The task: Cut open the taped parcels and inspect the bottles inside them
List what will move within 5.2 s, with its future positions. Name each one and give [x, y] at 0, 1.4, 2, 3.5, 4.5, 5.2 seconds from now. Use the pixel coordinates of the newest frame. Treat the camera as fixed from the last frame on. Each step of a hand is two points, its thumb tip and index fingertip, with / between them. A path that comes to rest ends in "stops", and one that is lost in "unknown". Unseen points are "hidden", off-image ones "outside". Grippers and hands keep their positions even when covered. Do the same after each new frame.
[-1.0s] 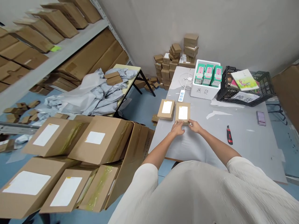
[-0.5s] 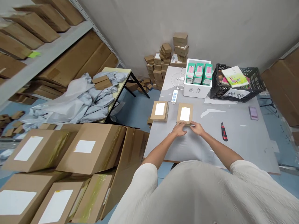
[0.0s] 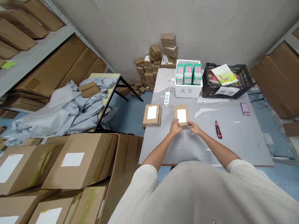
taped cardboard parcel: [181, 116] [194, 122] [195, 125] [196, 122] [195, 126] [195, 120]
right hand: [188, 127]/[186, 122] [203, 120]/[203, 116] [203, 120]/[205, 115] [206, 119]/[207, 116] [207, 124]/[204, 122] [206, 119]/[207, 114]

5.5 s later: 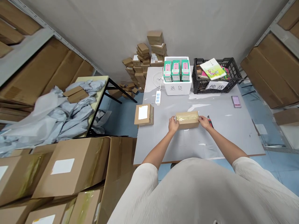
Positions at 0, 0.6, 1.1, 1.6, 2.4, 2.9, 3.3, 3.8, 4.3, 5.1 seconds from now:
taped cardboard parcel: [187, 119] [185, 120] [179, 119] [179, 119] [182, 117] [181, 122] [184, 118] [181, 118] [188, 118] [183, 120]
left hand: [177, 121]/[176, 116] [191, 125]/[189, 117] [176, 119]/[171, 111] [174, 119]/[169, 113] [181, 117]/[179, 114] [172, 122]/[171, 120] [177, 122]/[177, 121] [184, 119]/[181, 113] [184, 121]/[184, 115] [179, 118]/[175, 117]
right hand: [199, 119]/[197, 117] [197, 117]/[194, 117] [184, 117]/[183, 114] [185, 118]/[184, 114] [183, 122]/[183, 116] [190, 124]/[190, 121] [193, 121]/[194, 115] [186, 122]/[185, 117] [194, 117]/[196, 111] [192, 120]/[193, 118]

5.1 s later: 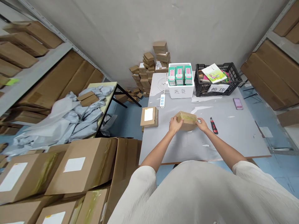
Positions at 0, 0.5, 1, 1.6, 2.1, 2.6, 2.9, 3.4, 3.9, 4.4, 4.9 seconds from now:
taped cardboard parcel: [186, 121] [190, 123] stops
red and black utility knife: [214, 126] [214, 126] [214, 126] [213, 124] [213, 123] [198, 116] [191, 122] stops
left hand: [183, 119]/[179, 118] [180, 126]/[182, 123] [181, 124]/[180, 120] [184, 126]/[180, 120] [184, 126]/[180, 120] [183, 125]/[181, 119] stops
right hand: [195, 121]/[196, 119] [200, 123]/[200, 122] [207, 124]/[206, 123] [211, 127]/[214, 125] [211, 127]/[213, 125] [200, 118]/[198, 118] [193, 123]/[192, 122] [191, 122]/[191, 122] [190, 122]/[191, 122] [192, 122]/[192, 123] [193, 121]/[194, 122]

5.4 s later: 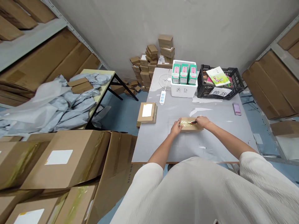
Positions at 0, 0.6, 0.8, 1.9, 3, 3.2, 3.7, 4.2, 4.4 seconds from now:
red and black utility knife: [194, 122] [201, 122] [202, 122] [212, 122] [203, 122] [205, 122] [206, 124] [208, 128] [206, 127]
left hand: [182, 126]/[181, 118] [182, 126]/[180, 118] [182, 126]/[180, 119] [196, 130]/[196, 125] stops
right hand: [197, 123]/[197, 124] [204, 123]/[203, 123] [205, 122]/[204, 123] [214, 123]/[212, 123] [207, 121]/[205, 122] [208, 122]/[206, 123] [208, 126]/[207, 127] [206, 129]/[207, 130] [206, 130]/[206, 130]

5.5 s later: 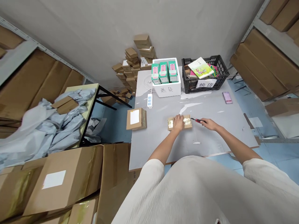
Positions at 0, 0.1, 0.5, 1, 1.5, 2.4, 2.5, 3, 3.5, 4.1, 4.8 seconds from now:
red and black utility knife: [199, 121] [199, 123] [198, 123] [197, 123] [197, 122] [197, 122] [197, 122] [197, 122] [199, 114] [185, 116] [185, 123]
left hand: [183, 122]/[183, 117] [183, 122]/[184, 116] [183, 122]/[183, 117] [182, 122]/[184, 116] [182, 121]/[184, 116] [185, 120]/[183, 115] [185, 120]/[183, 115] [185, 120]/[183, 115] [185, 121]/[183, 116] [178, 128]/[176, 121] [172, 123]/[174, 121]
right hand: [200, 122]/[199, 123] [199, 124]/[198, 123] [199, 125]/[196, 122] [199, 126]/[196, 122] [198, 125]/[196, 121] [197, 124]/[195, 121] [197, 124]/[195, 121] [198, 124]/[195, 121] [201, 117]/[199, 112] [186, 119]/[185, 117] [185, 125]/[185, 124]

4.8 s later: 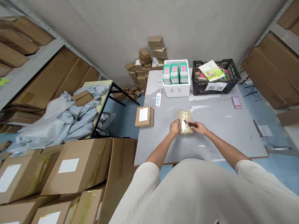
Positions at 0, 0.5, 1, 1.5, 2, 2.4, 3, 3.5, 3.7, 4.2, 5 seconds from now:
red and black utility knife: [192, 124] [188, 111] [193, 120] [199, 119] [199, 119] [198, 119] [198, 120] [198, 122] [200, 126] [200, 121] [199, 125]
left hand: [179, 123]/[180, 121] [191, 133]/[187, 122] [178, 130]/[184, 120] [186, 127]/[186, 122] [185, 127]/[186, 122] [185, 128]/[187, 123] [184, 128]/[187, 123] [184, 129]/[187, 123] [185, 128]/[187, 123] [184, 121]/[186, 116] [186, 121]/[187, 116]
right hand: [192, 127]/[192, 125] [188, 114]/[189, 113] [192, 122]/[193, 121] [199, 119]/[199, 121] [200, 120]/[199, 120] [200, 119]/[198, 120] [199, 120]/[198, 121] [197, 123]/[199, 122] [198, 126]/[200, 126] [200, 122]/[200, 122] [200, 127]/[197, 123]

